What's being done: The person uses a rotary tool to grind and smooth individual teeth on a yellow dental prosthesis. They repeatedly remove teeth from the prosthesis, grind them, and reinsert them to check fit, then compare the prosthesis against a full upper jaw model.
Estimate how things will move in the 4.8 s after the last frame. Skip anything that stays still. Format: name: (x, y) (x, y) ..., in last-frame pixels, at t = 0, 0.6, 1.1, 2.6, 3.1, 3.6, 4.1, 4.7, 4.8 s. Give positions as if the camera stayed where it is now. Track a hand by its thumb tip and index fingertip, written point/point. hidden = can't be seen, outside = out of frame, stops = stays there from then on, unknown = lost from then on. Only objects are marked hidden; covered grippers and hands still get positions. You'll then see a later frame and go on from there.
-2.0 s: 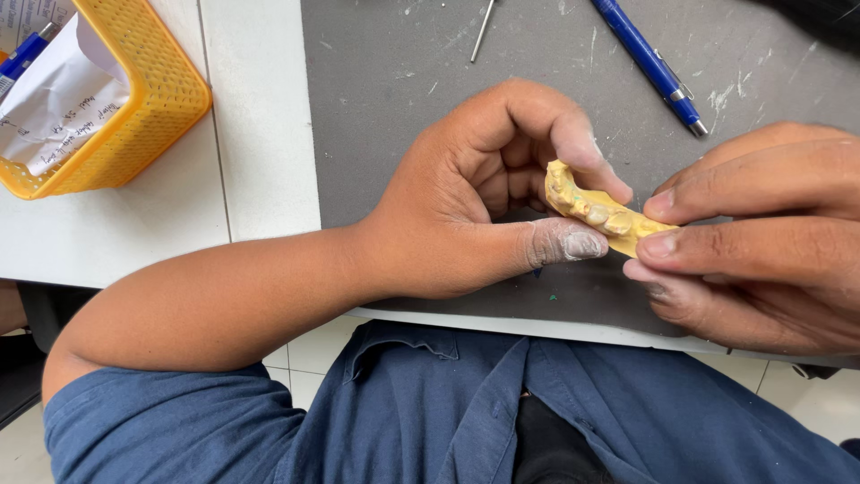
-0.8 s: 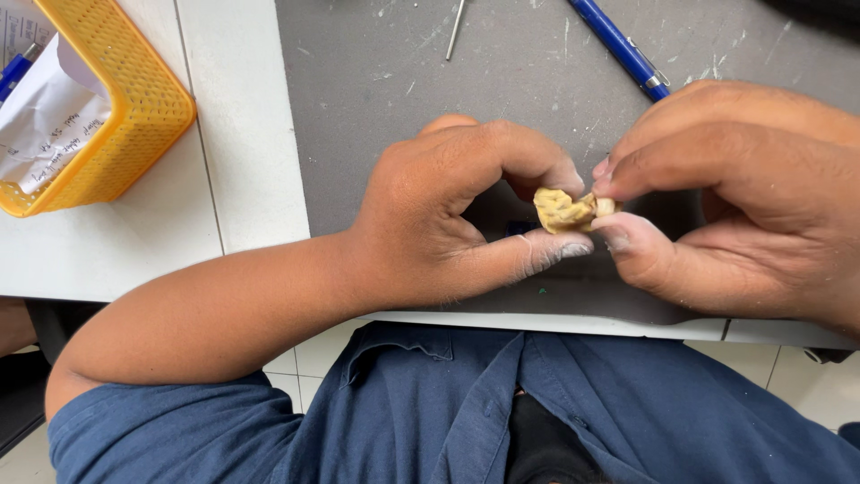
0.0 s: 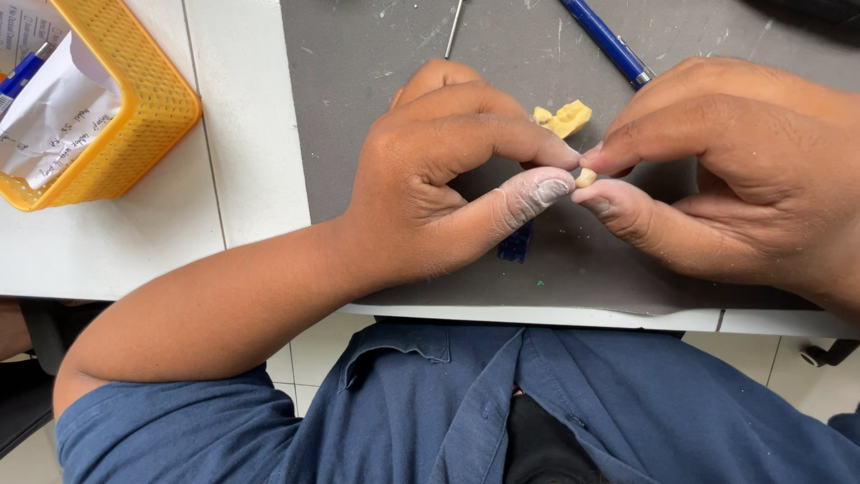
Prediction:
small ivory tooth crown: (586, 176) (562, 173) (537, 156) (550, 189) (550, 190) (548, 192) (547, 195) stops
black rotary tool handpiece: (813, 11) hidden hidden (621, 171) (619, 172) (619, 175) (618, 180) (630, 179) (628, 181)
left hand: (556, 188)/(556, 166) (543, 193)/(532, 185) (539, 179)/(515, 172) (552, 219)/(521, 208) (548, 217)/(519, 211) (549, 217)/(521, 212) (551, 218)/(518, 215) (542, 242)/(526, 214) (547, 241)/(526, 212)
right hand: (586, 206)/(605, 165) (602, 168)/(633, 119) (676, 74)/(740, 37) (553, 249)/(635, 157) (552, 251)/(634, 158) (554, 253)/(634, 161) (554, 251)/(635, 163) (566, 263)/(643, 170) (567, 264)/(642, 173)

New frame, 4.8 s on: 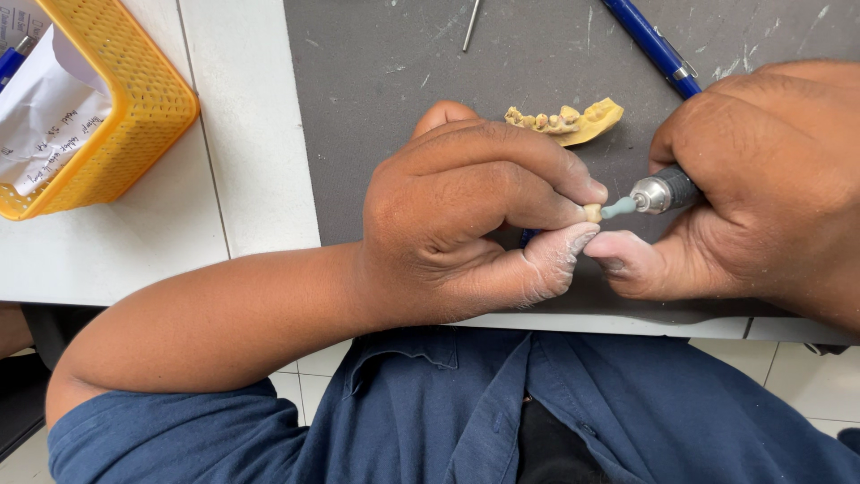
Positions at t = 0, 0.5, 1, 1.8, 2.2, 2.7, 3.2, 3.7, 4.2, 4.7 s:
small ivory tooth crown: (591, 212) (590, 211) (588, 213) (606, 225) (606, 232) (590, 231) (588, 236) stops
black rotary tool handpiece: (671, 190) (665, 190) (664, 192) (687, 194) (688, 200) (669, 211) (661, 212) stops
left hand: (582, 257)/(563, 227) (587, 246)/(558, 232) (588, 244)/(557, 234) (583, 253)/(577, 224) (582, 262)/(577, 236) (589, 255)/(561, 247) (586, 236)/(561, 255) (584, 244)/(557, 258) stops
right hand: (595, 275)/(680, 177) (590, 274)/(676, 178) (593, 275)/(675, 178) (610, 283)/(693, 179) (609, 287)/(693, 183) (594, 285)/(681, 189) (588, 293)/(671, 192) stops

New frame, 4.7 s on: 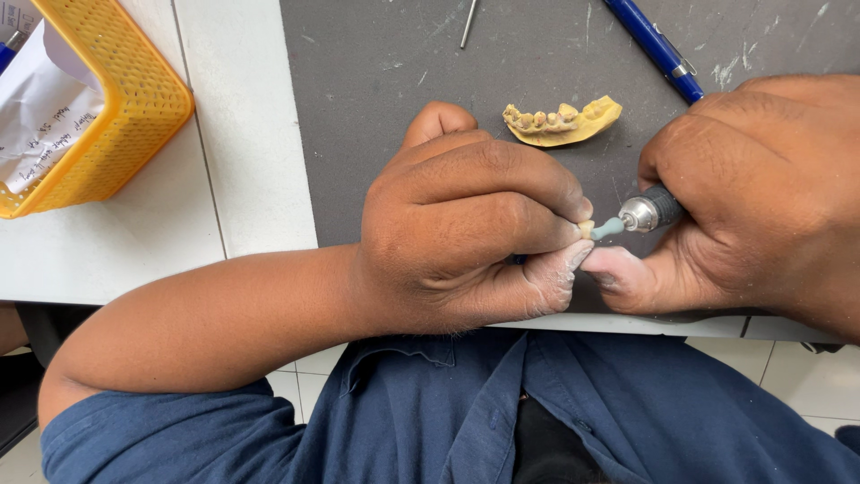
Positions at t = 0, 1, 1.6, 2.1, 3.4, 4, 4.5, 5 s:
small ivory tooth crown: (585, 230) (602, 206) (591, 217) (588, 206) (589, 204) (599, 212) (614, 233) (616, 231)
black rotary tool handpiece: (657, 208) (688, 187) (664, 191) (658, 189) (656, 185) (681, 187) (737, 231) (745, 289)
left hand: (581, 239)/(560, 251) (570, 228)/(561, 231) (583, 247)/(559, 235) (585, 246)/(563, 230) (581, 242)/(558, 225) (583, 248)/(564, 227) (584, 242)/(579, 248) (593, 250)/(591, 248)
right hand: (584, 282)/(667, 184) (588, 257)/(687, 172) (568, 278)/(675, 170) (563, 270)/(667, 171) (559, 269)/(665, 166) (581, 269)/(681, 168) (598, 275)/(658, 170) (616, 282)/(623, 218)

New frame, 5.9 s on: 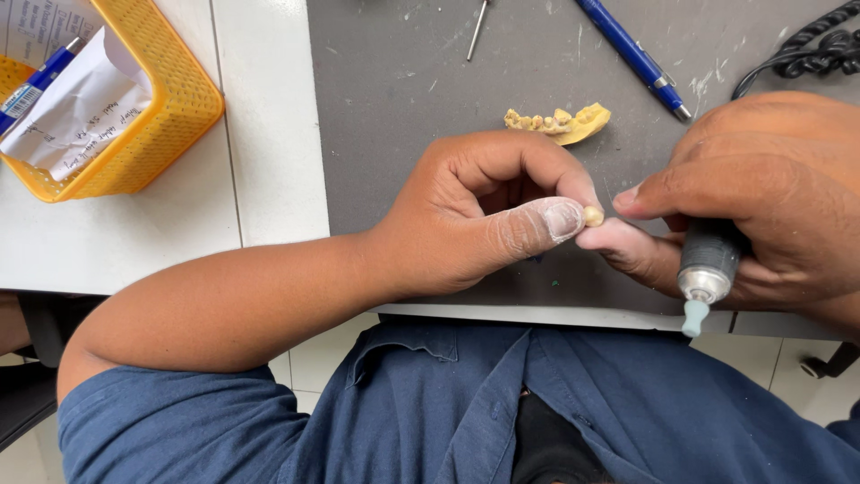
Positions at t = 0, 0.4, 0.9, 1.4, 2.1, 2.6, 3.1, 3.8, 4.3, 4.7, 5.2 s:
yellow dental model: (560, 125) (560, 125) (560, 125) (560, 125) (578, 153) (611, 154) (599, 188) (608, 215) (609, 219) (615, 222) (603, 220)
small ivory tooth crown: (593, 216) (575, 163) (584, 134) (621, 144) (594, 147) (610, 139) (601, 177) (610, 206) (610, 214) (605, 226) (604, 218)
black rotary tool handpiece: (709, 258) (739, 192) (772, 115) (803, 45) stops
left hand: (565, 214)/(570, 225) (550, 173)/(548, 182) (559, 161)/(553, 160) (583, 179)/(602, 157) (564, 177)/(595, 113) (579, 183)/(574, 122) (584, 222)/(599, 167) (581, 233)/(583, 172) (579, 244)/(576, 184) (570, 233)/(581, 199) (567, 209)/(612, 150)
right hand: (597, 257)/(626, 212) (732, 31)/(752, 70) (639, 165)/(666, 95) (621, 179)/(647, 130) (609, 155)/(614, 128) (625, 193)/(627, 127) (631, 216)/(648, 186) (637, 256)/(653, 235) (643, 271)/(651, 247) (664, 292)/(637, 267) (632, 295)/(610, 282)

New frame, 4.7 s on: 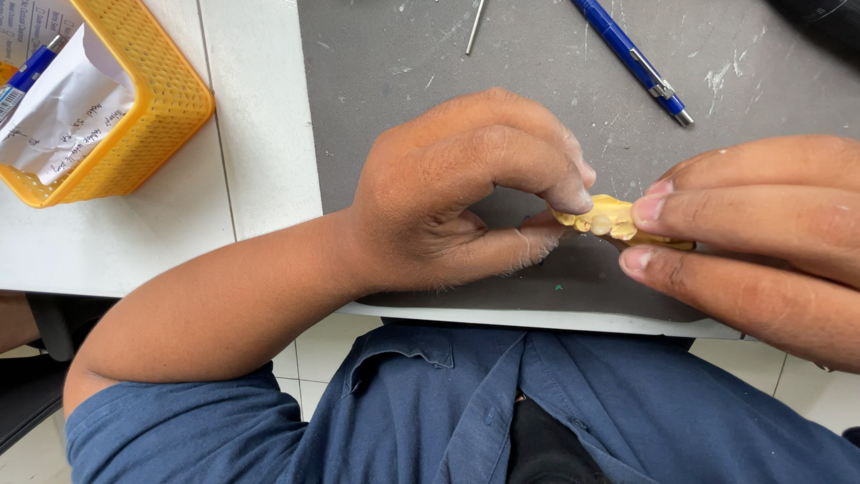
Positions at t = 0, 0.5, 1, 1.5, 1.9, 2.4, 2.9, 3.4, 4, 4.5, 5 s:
yellow dental model: (611, 221) (598, 219) (562, 245) (552, 251) (542, 254) (601, 170) (575, 179) (571, 189) (570, 198) (568, 205) (564, 206)
small ivory tooth crown: (601, 225) (600, 216) (575, 234) (570, 243) (556, 249) (616, 169) (580, 187) (579, 198) stops
left hand: (565, 233)/(574, 198) (562, 208)/(606, 148) (555, 218)/(629, 182) (558, 232)/(625, 200) (535, 234)/(621, 135) (550, 254)/(561, 151) (534, 205)/(540, 151) (533, 205)/(534, 162) (538, 213)/(532, 160) (540, 219)/(526, 158) (536, 220)/(520, 162)
right hand: (663, 291)/(634, 266) (630, 294)/(606, 282) (608, 297)/(584, 287) (600, 301)/(577, 288) (587, 292)/(598, 212) (633, 201)/(684, 157) (609, 231)/(623, 209) (605, 256)/(621, 213) (614, 265)/(627, 216) (616, 275)/(629, 211) (613, 275)/(624, 210)

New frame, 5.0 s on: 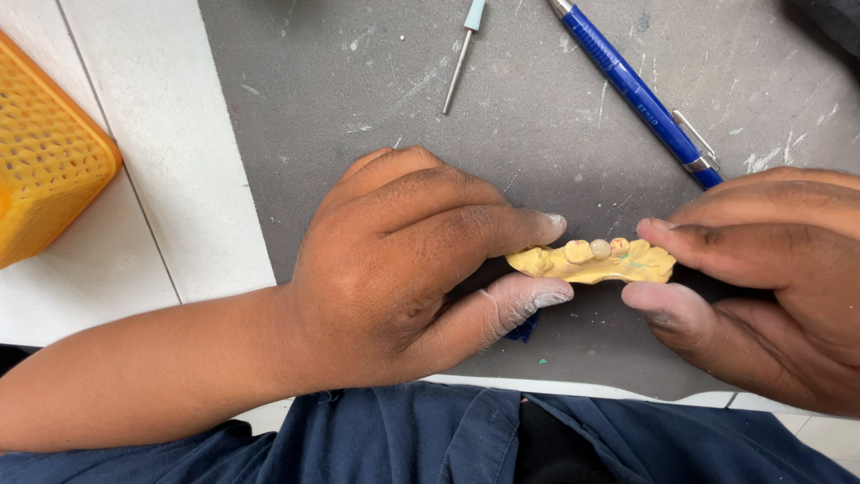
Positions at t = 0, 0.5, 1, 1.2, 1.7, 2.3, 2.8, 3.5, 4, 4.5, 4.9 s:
yellow dental model: (591, 262) (590, 266) (591, 270) (590, 270) (588, 265) (589, 264) (581, 272) (560, 371) (667, 276) (660, 318) (643, 321)
small ivory tooth crown: (601, 249) (598, 251) (599, 254) (599, 255) (597, 253) (598, 254) (585, 264) (541, 374) (632, 301) stops
left hand: (564, 309)/(547, 230) (560, 318)/(541, 235) (557, 314)/(545, 232) (557, 314)/(545, 232) (554, 303)/(549, 227) (558, 302)/(547, 229) (546, 301)/(550, 238) (519, 317)/(582, 364) (555, 376)/(570, 286) (561, 348)/(574, 320) (552, 348)/(574, 330)
right hand: (633, 321)/(652, 239) (637, 331)/(648, 238) (631, 334)/(647, 242) (630, 334)/(645, 243) (629, 334)/(643, 250) (632, 330)/(647, 254) (620, 338)/(639, 271) (625, 436)/(569, 386) (663, 335)/(644, 341) (653, 319)/(708, 296) (656, 322)/(709, 306)

